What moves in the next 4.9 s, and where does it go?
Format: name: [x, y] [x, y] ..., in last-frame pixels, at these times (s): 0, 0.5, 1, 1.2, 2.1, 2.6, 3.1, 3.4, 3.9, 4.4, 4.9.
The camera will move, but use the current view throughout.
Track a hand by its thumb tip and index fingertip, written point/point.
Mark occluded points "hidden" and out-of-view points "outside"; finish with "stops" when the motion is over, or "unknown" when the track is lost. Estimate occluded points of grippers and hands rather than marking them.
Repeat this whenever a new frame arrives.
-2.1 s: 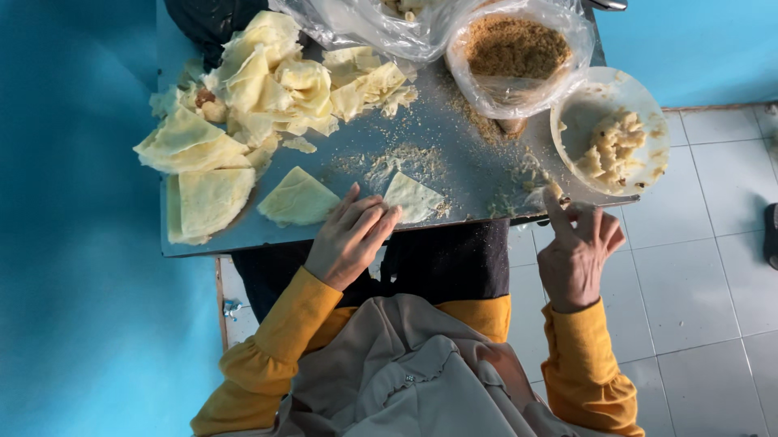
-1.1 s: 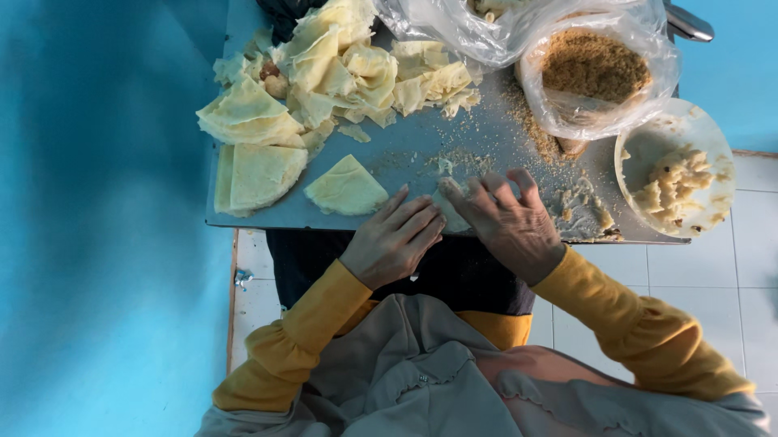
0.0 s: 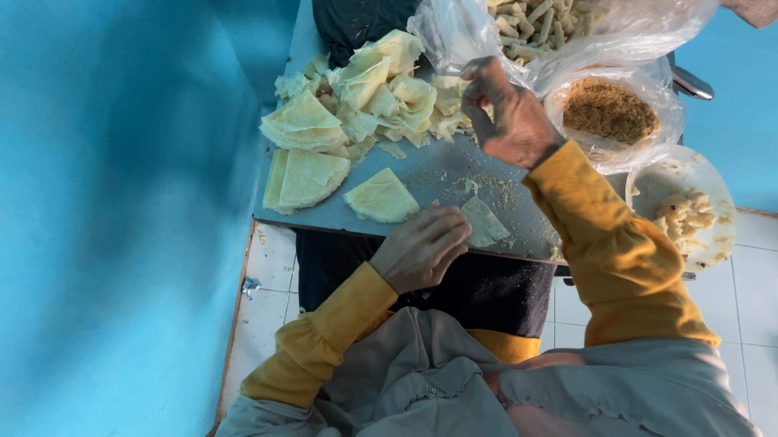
small torn pastry scrap: [474, 97] [472, 197] [469, 221] [475, 226] hidden hidden hidden hidden hidden hidden hidden
left hand: [463, 247]/[468, 227] [462, 191]/[466, 191] [462, 226]/[454, 213] [459, 241]/[461, 227] [457, 243]/[454, 230] [448, 232]/[439, 227] [454, 229]/[447, 227] [456, 232]/[459, 223] [459, 246]/[472, 231] [455, 234]/[464, 225] [459, 240]/[465, 226]
right hand: [477, 108]/[471, 82] [491, 187]/[488, 147] [492, 226]/[498, 178] [488, 228]/[497, 182] [605, 111]/[625, 88] [475, 237]/[474, 221] [503, 224]/[510, 202] [509, 223]/[508, 188] [488, 228]/[508, 192] [488, 242]/[484, 206] [485, 234]/[486, 205]

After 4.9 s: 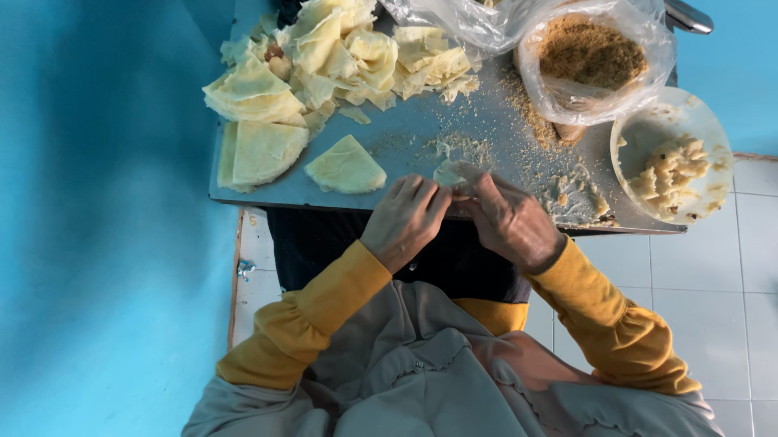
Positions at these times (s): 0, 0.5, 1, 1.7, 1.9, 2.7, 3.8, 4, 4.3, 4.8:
thin triangular pastry wrapper: [451, 182] [452, 176] [450, 170] [448, 183] [447, 163] hidden hidden hidden hidden hidden
thin triangular pastry wrapper: hidden hidden hidden hidden hidden [331, 157] [447, 173] stops
left hand: [437, 208]/[442, 192] [433, 189]/[437, 182] [432, 191]/[438, 174] [438, 204]/[434, 165] [445, 177]/[428, 126] [339, 201]/[334, 166] [427, 219]/[430, 194] [426, 221]/[431, 196] [439, 223]/[449, 185] [444, 201]/[447, 191]
right hand: [464, 200]/[461, 168] [463, 191]/[464, 160] [466, 177]/[459, 139] [468, 210]/[459, 164] [481, 178]/[466, 123] [371, 173]/[357, 128] [483, 180]/[440, 155] [477, 171]/[440, 148] [473, 165]/[469, 144] [561, 66]/[562, 44]

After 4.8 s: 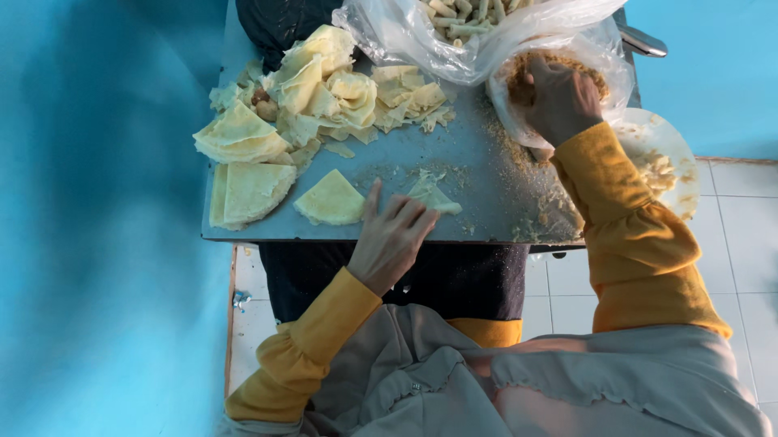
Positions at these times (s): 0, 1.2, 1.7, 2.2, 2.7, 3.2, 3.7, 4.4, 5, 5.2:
left hand: [431, 225]/[432, 215] [409, 213]/[405, 213] [413, 230]/[425, 209] [416, 218]/[426, 208] [422, 207]/[424, 198] [414, 195]/[415, 193] [412, 197]/[414, 187] [422, 190]/[413, 152] [339, 203]/[319, 177] [322, 193]/[317, 163]
right hand: [531, 91]/[531, 72] [458, 203]/[460, 190] [460, 203]/[462, 179] [459, 201]/[447, 166] [433, 194]/[425, 158] [438, 190]/[429, 151] [443, 185]/[436, 152] [448, 197]/[430, 151] [485, 67]/[477, 31] [366, 203]/[351, 167]

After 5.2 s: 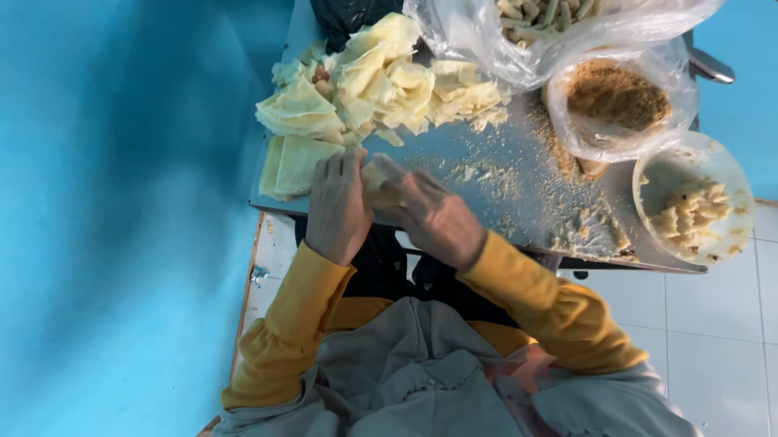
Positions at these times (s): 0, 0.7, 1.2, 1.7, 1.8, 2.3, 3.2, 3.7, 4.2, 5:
thin triangular pastry wrapper: hidden [375, 182] [379, 179] [452, 194] [450, 195] [453, 194] [455, 195] [464, 202] stops
left hand: [364, 181]/[365, 151] [352, 172]/[350, 141] [369, 185]/[354, 145] [381, 191]/[377, 169] [406, 207]/[407, 192] [442, 228]/[449, 210] [439, 224]/[446, 206] [433, 223]/[444, 214] [429, 224]/[448, 213] [435, 224]/[450, 212]
right hand: [407, 197]/[399, 159] [385, 190]/[382, 143] [400, 173]/[401, 139] [476, 190]/[479, 172] [470, 204]/[467, 179] [474, 198]/[473, 166] [483, 192]/[483, 175] [574, 248]/[557, 212] [625, 283]/[611, 238] [506, 204]/[461, 180]

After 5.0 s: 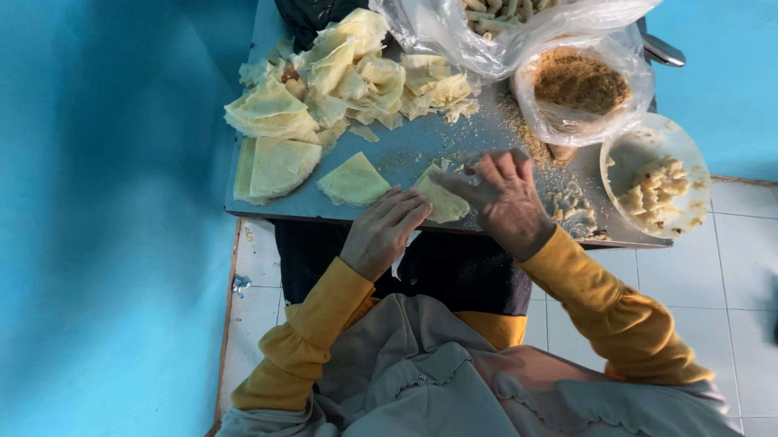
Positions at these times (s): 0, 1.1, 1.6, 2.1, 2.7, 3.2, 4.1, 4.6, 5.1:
left hand: [414, 218]/[428, 205] [412, 223]/[427, 209] [413, 220]/[424, 209] [419, 220]/[422, 209] [422, 214]/[419, 205] [418, 218]/[424, 205] [420, 207]/[427, 196] [426, 191]/[423, 191] [413, 200]/[420, 190]
right hand: [481, 194]/[436, 173] [464, 175]/[447, 153] [567, 91]/[547, 94] [542, 78]/[555, 61] [443, 217]/[436, 204] [469, 221]/[452, 203] [447, 194]/[442, 140] [448, 189]/[436, 142] [445, 188]/[442, 149]

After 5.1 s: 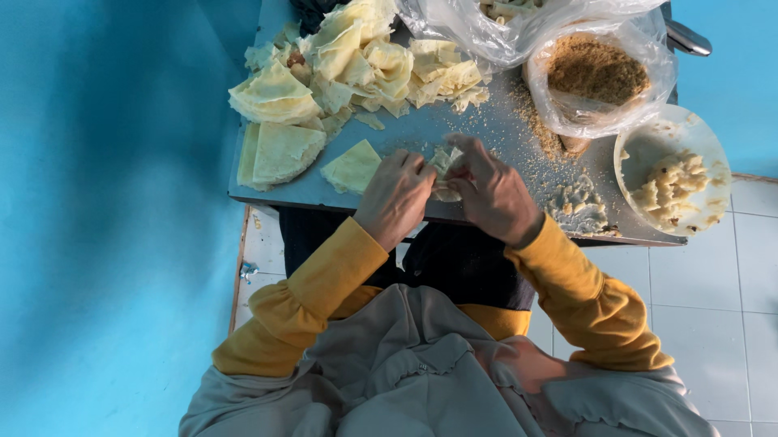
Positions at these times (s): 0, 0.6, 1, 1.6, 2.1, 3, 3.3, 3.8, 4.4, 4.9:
left hand: [419, 192]/[427, 181] [432, 186]/[430, 153] [429, 213]/[427, 190] [426, 212]/[426, 193] [423, 193]/[413, 184] [433, 187]/[431, 180] [431, 196]/[433, 182] [431, 199]/[436, 188] [429, 194]/[435, 179] [431, 170]/[431, 165]
right hand: [452, 179]/[450, 140] [455, 192]/[444, 147] [444, 161]/[449, 118] [555, 67]/[565, 49] [544, 73]/[569, 53] [477, 180]/[477, 165] [476, 181]/[485, 139] [454, 188]/[467, 151] [454, 181]/[450, 144] [456, 168]/[450, 129]

